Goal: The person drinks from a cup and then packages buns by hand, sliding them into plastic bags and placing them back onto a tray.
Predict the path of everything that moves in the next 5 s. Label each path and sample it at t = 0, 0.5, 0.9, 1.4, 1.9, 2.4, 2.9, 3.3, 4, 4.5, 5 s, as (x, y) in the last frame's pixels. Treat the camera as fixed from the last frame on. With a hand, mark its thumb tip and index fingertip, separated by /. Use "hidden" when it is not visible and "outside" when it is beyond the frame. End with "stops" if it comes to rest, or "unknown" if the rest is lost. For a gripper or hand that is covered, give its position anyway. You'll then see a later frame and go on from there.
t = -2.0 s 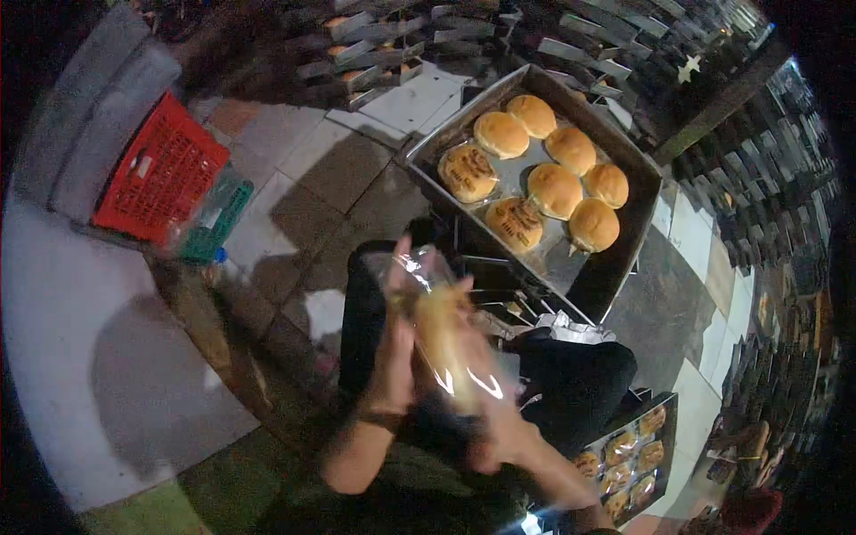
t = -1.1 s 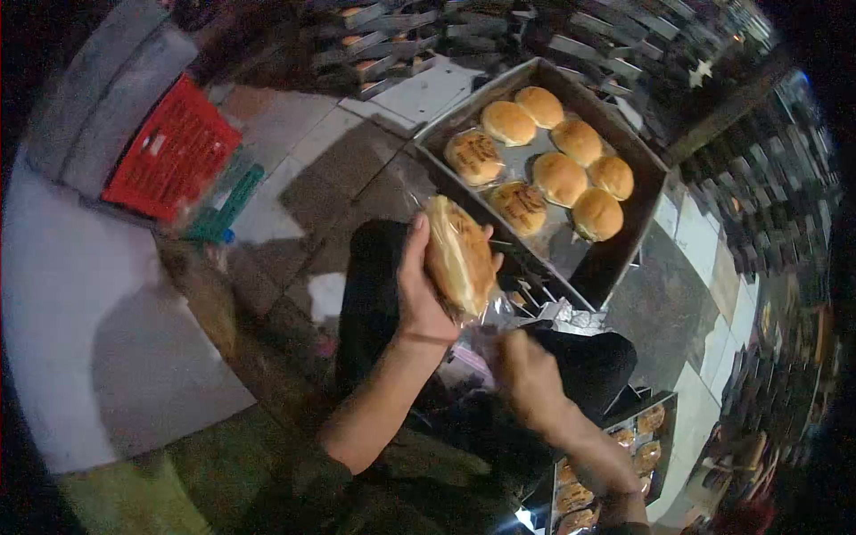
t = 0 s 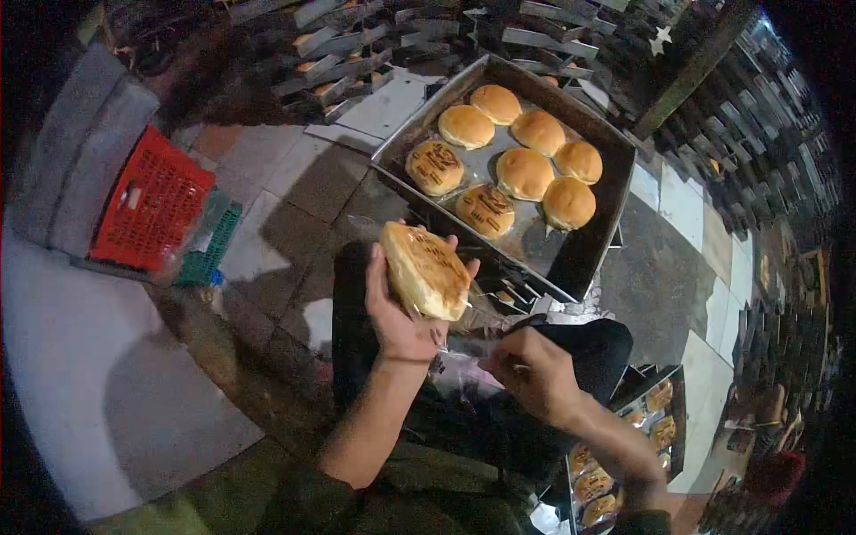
golden round bun: (427, 272) (549, 327) (404, 397) (404, 405) (410, 380) (391, 393) (549, 250) stops
golden round bun: (568, 202) (568, 202) (568, 202) (568, 202) (568, 202) (568, 202) (568, 202) (568, 202) (565, 200) (573, 206) (545, 326)
clear printed plastic bag: (429, 278) (525, 332) (402, 386) (403, 395) (410, 375) (391, 393) (549, 250) stops
clear printed plastic bag: hidden hidden hidden hidden hidden hidden hidden hidden (470, 300) (464, 281) (494, 332)
left hand: (368, 243)/(406, 219) (408, 331)/(474, 322) (350, 354)/(353, 351) (361, 354)/(359, 351) (354, 338)/(350, 335) (332, 377)/(342, 385) (370, 344)/(388, 352) (438, 331)/(442, 328) (447, 306)/(440, 316) (421, 289)/(432, 293) (470, 324)/(467, 319)
right hand: (492, 362)/(504, 352) (539, 370)/(599, 270) (419, 352)/(419, 355) (415, 351)/(416, 365) (424, 321)/(430, 321) (413, 403)/(411, 383) (508, 353)/(505, 342) (468, 398)/(470, 387) (570, 188)/(574, 199) (567, 189)/(577, 176) (582, 314)/(578, 273)

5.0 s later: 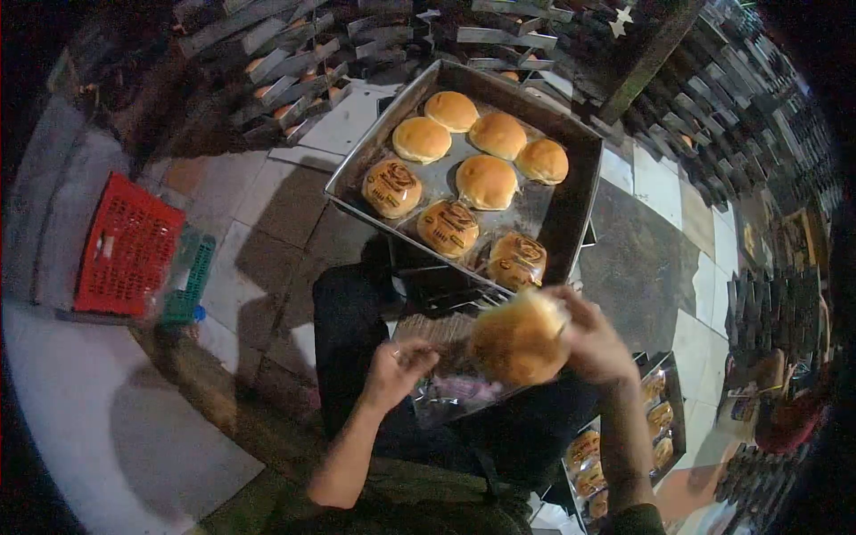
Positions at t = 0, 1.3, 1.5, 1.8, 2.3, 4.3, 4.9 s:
golden round bun: (519, 340) (397, 304) (407, 307) (437, 313) (390, 408) (541, 201) (541, 201)
clear printed plastic bag: (461, 358) (409, 308) (414, 307) (450, 312) (396, 405) (541, 201) (541, 201)
clear printed plastic bag: hidden hidden hidden hidden hidden (459, 387) (436, 299)
left hand: (438, 352)/(435, 345) (313, 291)/(339, 259) (333, 288)/(366, 271) (362, 320)/(415, 309) (325, 385)/(322, 385) (440, 391)/(442, 384) (388, 310)/(392, 316)
right hand: (549, 335)/(545, 287) (434, 404)/(438, 387) (454, 390)/(458, 384) (480, 402)/(495, 355) (385, 377)/(386, 373) (488, 367)/(484, 365) (496, 160)/(503, 158)

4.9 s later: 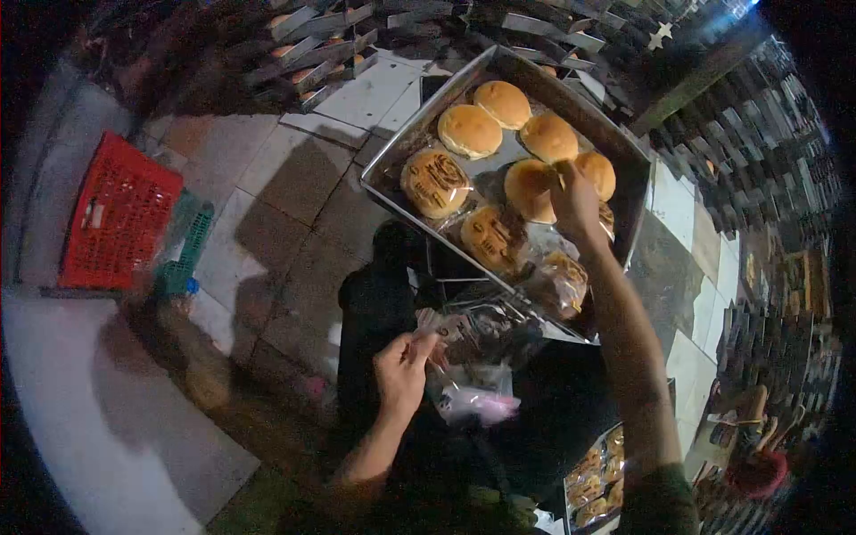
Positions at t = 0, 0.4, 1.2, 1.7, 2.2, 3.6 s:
golden round bun: (532, 190) (541, 191) (472, 425) (431, 346) (415, 338) (404, 444)
clear printed plastic bag: (484, 324) (470, 318) (476, 376) (423, 341) (423, 348) (407, 439)
left hand: (430, 332)/(433, 337) (410, 329)/(410, 332) (431, 427)/(462, 348) (380, 327)/(416, 306) (350, 324)/(405, 299) (366, 454)/(358, 447)
right hand: (557, 173)/(562, 171) (560, 165)/(546, 157) outside/(486, 441) (407, 423)/(425, 354) (490, 444)/(494, 437) (456, 422)/(450, 417)

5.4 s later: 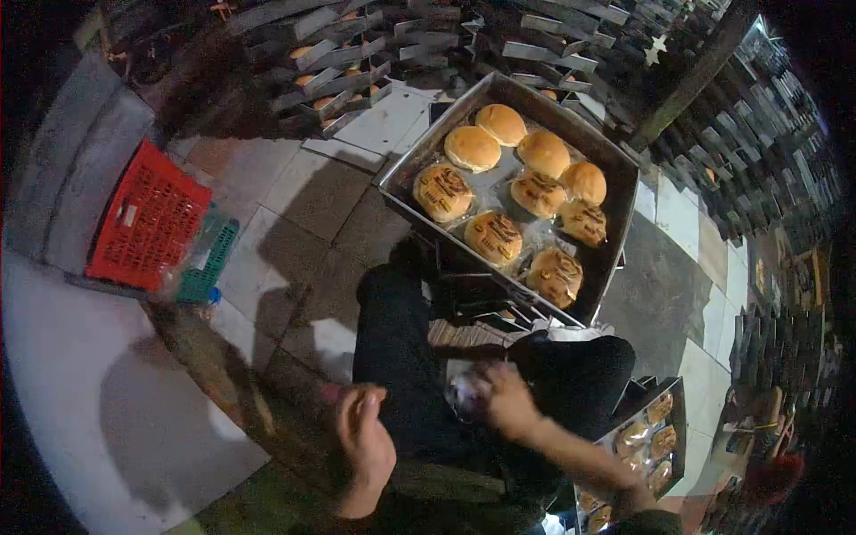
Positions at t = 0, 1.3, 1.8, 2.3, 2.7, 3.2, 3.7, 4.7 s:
golden round bun: (472, 148) (473, 152) (487, 151) (568, 338) (504, 390) (426, 311) (416, 312) (415, 419)
clear printed plastic bag: hidden (445, 292) (449, 302) (498, 310) (487, 352) (433, 316) (424, 320) (421, 409)
left hand: (362, 394)/(369, 393) (401, 305)/(408, 305) (399, 308)/(407, 307) (374, 327)/(349, 306) (461, 399)/(508, 363) (380, 294)/(412, 287) (335, 303)/(382, 273) (346, 392)/(349, 381)
right hand: (488, 390)/(480, 370) (481, 126)/(503, 132) (497, 120)/(476, 120) (585, 345)/(589, 310) (506, 514)/(528, 344) (431, 381)/(432, 350) (474, 412)/(484, 385) (428, 386)/(432, 384)

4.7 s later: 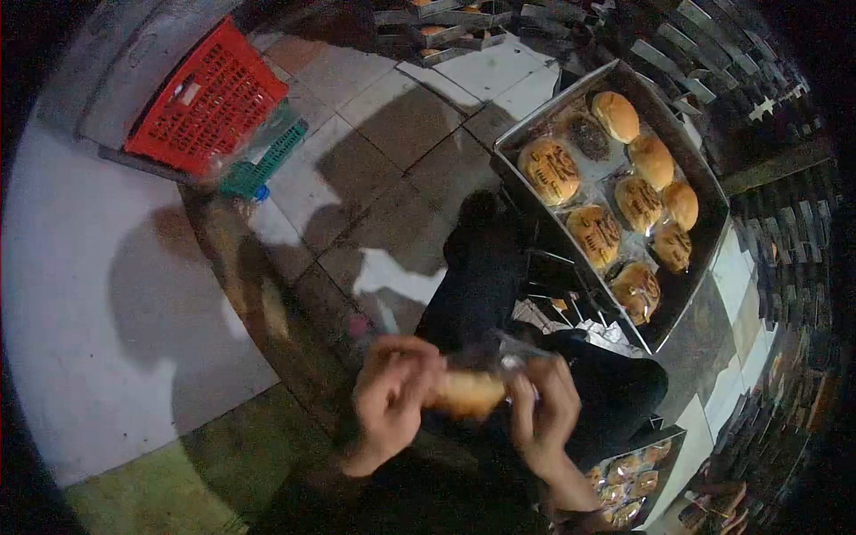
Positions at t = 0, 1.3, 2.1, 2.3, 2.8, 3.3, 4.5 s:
golden round bun: (467, 393) (607, 143) (598, 143) stops
golden round bun: (679, 205) (679, 205) (679, 205) (679, 205) (679, 205) (684, 206) (616, 386)
clear printed plastic bag: (471, 383) (607, 143) (598, 143) stops
clear printed plastic bag: hidden hidden (595, 388) (591, 333) (630, 275) (580, 233) (534, 372)
left hand: (430, 359)/(433, 346) (421, 379)/(447, 365) (548, 405)/(548, 388) (543, 318)/(541, 316) (582, 278)/(582, 278) (538, 242)/(538, 254) (480, 330)/(479, 333)
right hand: (520, 374)/(521, 372) (674, 177)/(694, 168) (660, 371)/(649, 371) (643, 326)/(641, 333) (675, 241)/(678, 248) (676, 173)/(684, 166) (664, 379)/(647, 346)

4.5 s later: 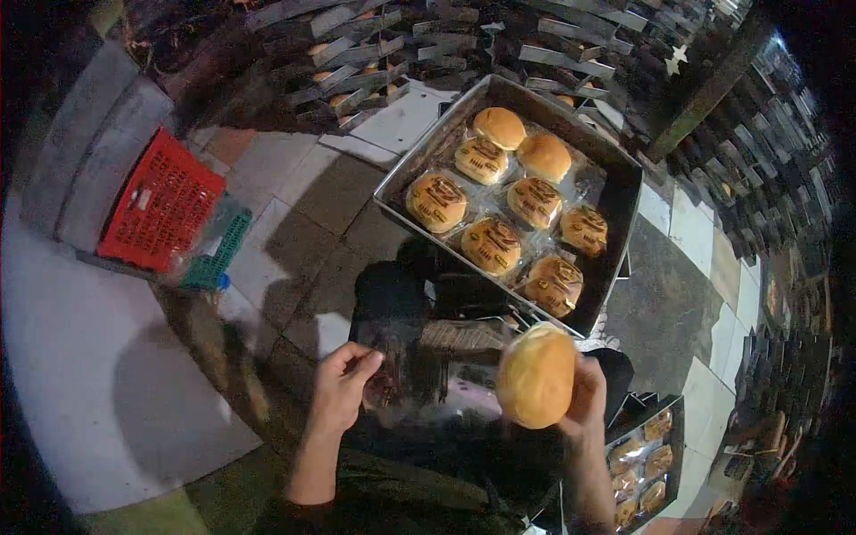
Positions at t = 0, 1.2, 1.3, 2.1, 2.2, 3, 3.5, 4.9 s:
golden round bun: (536, 376) (427, 382) (451, 372) (432, 320) (435, 322) (456, 386) (419, 413) (601, 174)
clear printed plastic bag: (431, 379) (422, 328) (455, 337) (442, 327) (445, 330) (460, 375) (426, 417) (601, 174)
left hand: (379, 353)/(379, 356) (357, 322)/(405, 283) (369, 326)/(423, 280) (353, 288)/(400, 264) (349, 292)/(391, 263) (382, 384)/(381, 350) (347, 395)/(340, 390) (335, 372)/(349, 379)
right hand: (576, 354)/(549, 328) (405, 476)/(442, 390) (405, 495)/(453, 394) (458, 434)/(459, 427) (468, 410)/(474, 405) (457, 374)/(469, 344) (425, 392)/(430, 389) (508, 390)/(501, 375)

